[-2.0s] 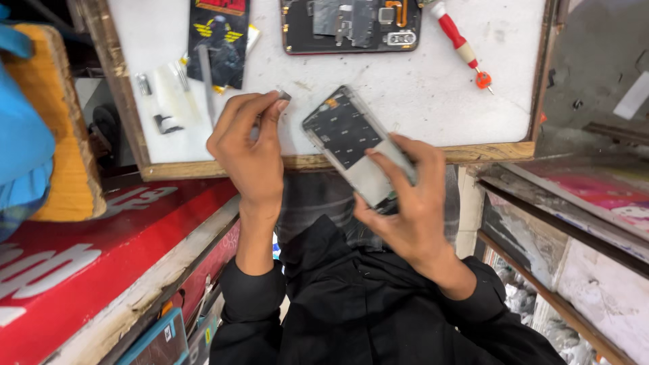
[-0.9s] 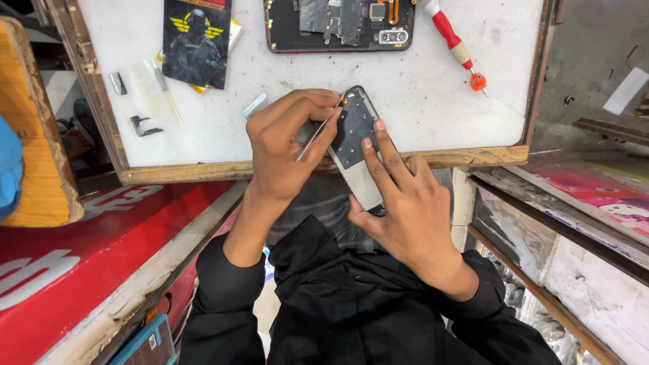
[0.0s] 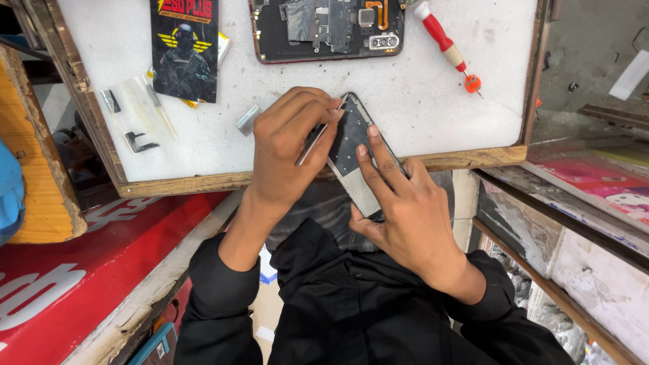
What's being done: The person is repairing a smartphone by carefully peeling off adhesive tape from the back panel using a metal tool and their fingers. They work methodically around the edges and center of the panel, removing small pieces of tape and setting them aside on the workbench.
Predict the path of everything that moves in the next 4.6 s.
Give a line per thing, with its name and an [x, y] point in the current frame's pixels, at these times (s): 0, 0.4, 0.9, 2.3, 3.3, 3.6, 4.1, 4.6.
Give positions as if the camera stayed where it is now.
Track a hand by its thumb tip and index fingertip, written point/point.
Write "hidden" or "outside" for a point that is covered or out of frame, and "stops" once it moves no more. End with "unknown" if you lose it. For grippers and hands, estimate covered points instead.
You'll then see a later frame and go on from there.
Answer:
gray and black phone frame panel: [360, 156] [358, 162] [373, 157] [371, 155] [383, 160] stops
metal tweezers: [317, 140] [302, 134] [297, 186] [273, 151] [282, 179] [278, 170] stops
left hand: [335, 119]/[331, 119] [329, 123]/[323, 113] [307, 161]/[301, 156] [294, 145]/[297, 131] [307, 161]/[300, 157] [306, 159]/[306, 149] [300, 162]/[296, 156] [305, 162]/[305, 154]
right hand: [355, 212]/[360, 148] [373, 222]/[359, 156] [373, 200]/[343, 160] [364, 193]/[334, 156] [366, 188]/[349, 171] stops

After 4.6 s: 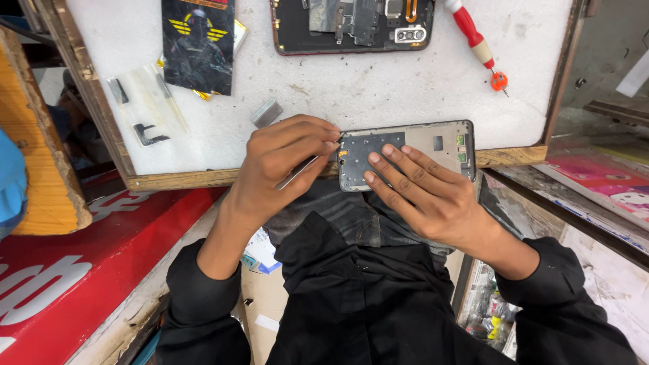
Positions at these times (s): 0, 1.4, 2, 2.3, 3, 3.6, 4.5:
gray and black phone frame panel: [406, 156] [407, 156] [406, 157] [405, 161] [392, 165] [402, 164] [403, 160]
metal tweezers: [304, 167] [348, 166] [332, 159] [247, 78] [220, 76] stops
small metal scraper blade: [267, 114] [267, 114] [267, 114] [267, 114] [267, 114] [267, 114] [300, 82]
left hand: [327, 158]/[327, 149] [375, 156]/[379, 140] [362, 156]/[364, 147] [274, 125]/[248, 91] [365, 173]/[356, 125] [352, 144]/[346, 124] [334, 120]/[336, 91]
right hand: [383, 184]/[366, 169] [386, 188]/[369, 174] [385, 191]/[371, 177] [393, 206]/[381, 184] [403, 124]/[400, 125] [397, 178]/[405, 150] [386, 196]/[392, 160]

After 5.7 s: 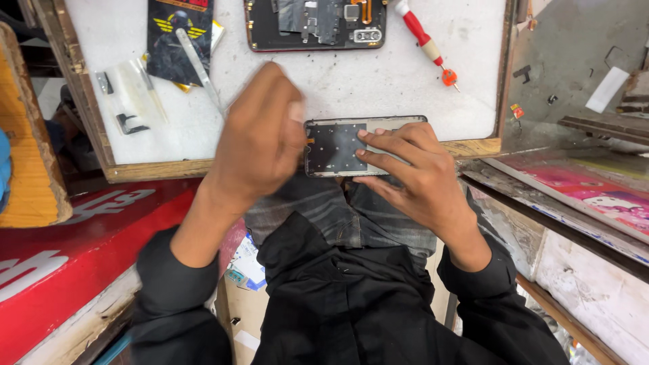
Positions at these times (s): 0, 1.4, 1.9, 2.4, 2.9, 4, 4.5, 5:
gray and black phone frame panel: [366, 146] [353, 149] [344, 155] [352, 152] [356, 149] [347, 152] [355, 152] [347, 149]
small metal scraper blade: hidden [241, 108] [241, 108] [240, 108] [296, 124] [317, 124] [306, 123] [301, 103]
left hand: [299, 109]/[295, 102] [327, 185]/[327, 124] [332, 193]/[326, 128] [236, 121]/[225, 113] [283, 129]/[281, 120] [309, 131]/[304, 124] [300, 130]/[297, 107] [292, 113]/[287, 98]
right hand: [357, 183]/[359, 153] [359, 178]/[346, 118] [358, 182]/[330, 128] [355, 181]/[333, 130] [356, 184]/[338, 121] [352, 114]/[347, 109] [356, 187]/[346, 135] [329, 175]/[351, 114]

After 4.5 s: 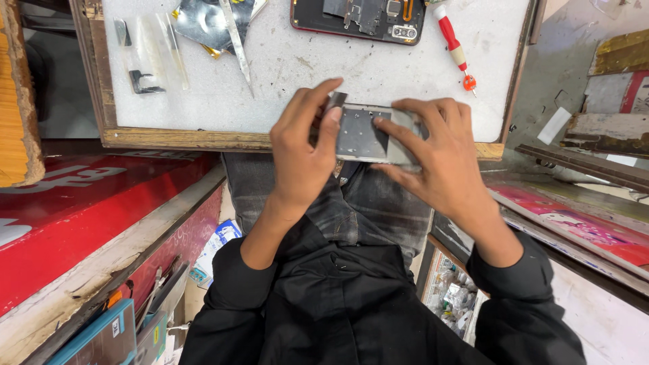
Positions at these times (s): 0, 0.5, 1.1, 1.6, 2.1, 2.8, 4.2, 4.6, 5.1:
small metal scraper blade: [336, 102] [333, 82] [337, 85] hidden hidden hidden hidden hidden hidden
left hand: [338, 106]/[339, 82] [331, 89]/[330, 71] [339, 89]/[342, 72] [349, 78]/[350, 72] [347, 82]/[350, 67] [354, 82]/[352, 75] [357, 88]/[361, 82] [350, 84]/[354, 77] [348, 83]/[352, 75]
right hand: [378, 171]/[379, 118] [350, 158]/[387, 97] [350, 159]/[393, 95] [349, 158]/[391, 91] [349, 159]/[391, 94] [349, 161]/[388, 94] stops

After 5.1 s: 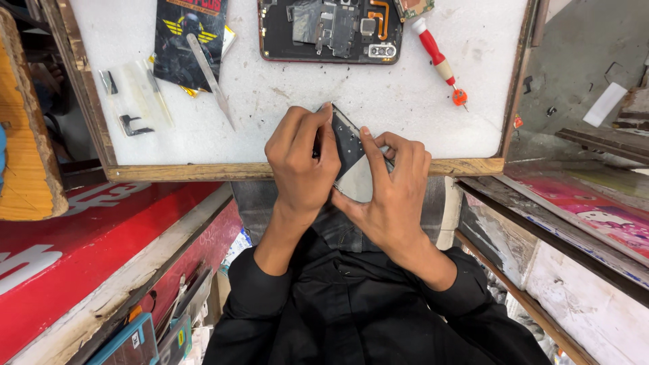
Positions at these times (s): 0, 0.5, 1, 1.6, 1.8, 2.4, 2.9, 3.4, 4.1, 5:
gray and black phone frame panel: [354, 162] [353, 163] [355, 163] [361, 167] [350, 193] [357, 166] [358, 166] [358, 167] [357, 163] [347, 162]
left hand: [325, 117]/[327, 110] [325, 118]/[327, 110] [331, 117]/[331, 120] [338, 122]/[338, 120] [326, 146]/[323, 154] [331, 113]/[332, 115] [334, 113]/[334, 108] [342, 130]/[347, 119] [313, 125]/[310, 116] [311, 123]/[307, 114]
right hand: [333, 189]/[365, 129] [334, 191]/[364, 130] [335, 190]/[365, 129] [339, 193]/[370, 131] [333, 219]/[362, 160] [340, 197]/[372, 135] [340, 192]/[373, 132] [336, 191]/[372, 133] [366, 143]/[377, 122] [364, 118]/[379, 116]

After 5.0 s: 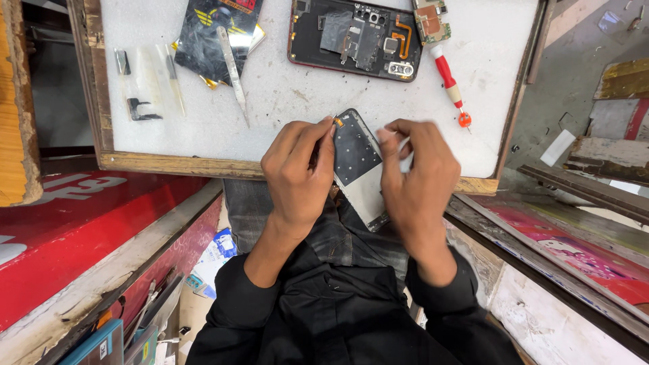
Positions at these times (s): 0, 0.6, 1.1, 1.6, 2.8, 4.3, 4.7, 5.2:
gray and black phone frame panel: [361, 169] [348, 147] [338, 148] [343, 146] [333, 145] [354, 174] stops
small metal scraper blade: [332, 122] [353, 122] [387, 137] [393, 132] hidden hidden hidden hidden
left hand: [330, 130]/[329, 121] [353, 128]/[353, 112] [392, 138]/[390, 127] [394, 141]/[395, 125] [380, 155]/[400, 146] [361, 119]/[363, 110] stops
right hand: [382, 130]/[394, 130] [362, 166]/[389, 123] [394, 161]/[410, 134] [399, 151]/[404, 138] [416, 157]/[410, 146] [354, 200]/[375, 158] stops

